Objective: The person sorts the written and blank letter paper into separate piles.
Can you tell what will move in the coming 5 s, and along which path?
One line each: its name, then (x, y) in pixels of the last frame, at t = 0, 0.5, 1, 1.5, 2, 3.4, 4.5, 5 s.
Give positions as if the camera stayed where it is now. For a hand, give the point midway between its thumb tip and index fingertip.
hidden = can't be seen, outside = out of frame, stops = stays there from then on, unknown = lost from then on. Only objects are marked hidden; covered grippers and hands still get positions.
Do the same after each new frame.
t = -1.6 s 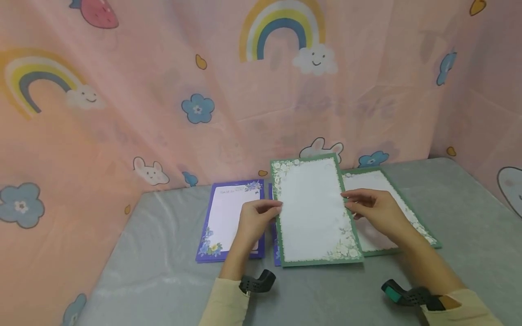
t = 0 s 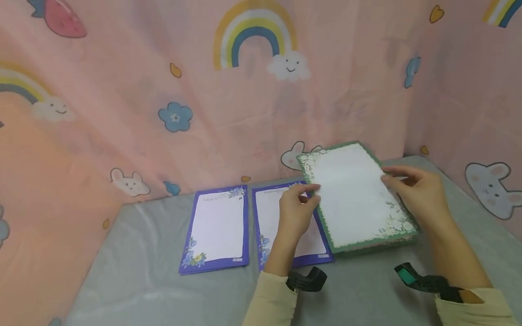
green-bordered floral letter sheet: (352, 196) (356, 208) (356, 214) (354, 211) (352, 211) (358, 209) stops
left hand: (326, 192) (336, 206) (341, 213) (338, 212) (339, 214) (319, 195) (271, 217) (273, 220)
right hand: (388, 172) (385, 184) (383, 194) (385, 194) (383, 199) (349, 193) (318, 215) (320, 214)

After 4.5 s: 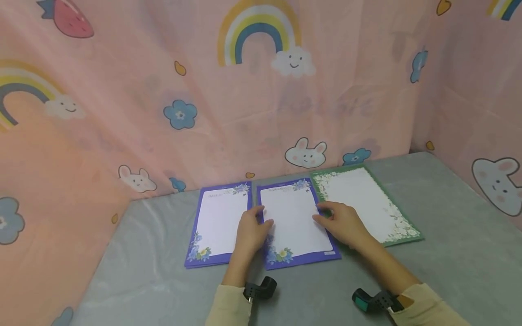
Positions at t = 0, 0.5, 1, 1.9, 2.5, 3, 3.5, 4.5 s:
purple-bordered floral letter sheet: (296, 221) (296, 219) (295, 216) (274, 201) (231, 176) (217, 186) (215, 200) (223, 220)
left hand: (275, 213) (277, 216) (276, 213) (250, 199) (205, 182) (190, 187) (192, 196) (205, 214)
right hand: (322, 211) (323, 210) (327, 206) (310, 193) (274, 168) (256, 178) (250, 196) (254, 216)

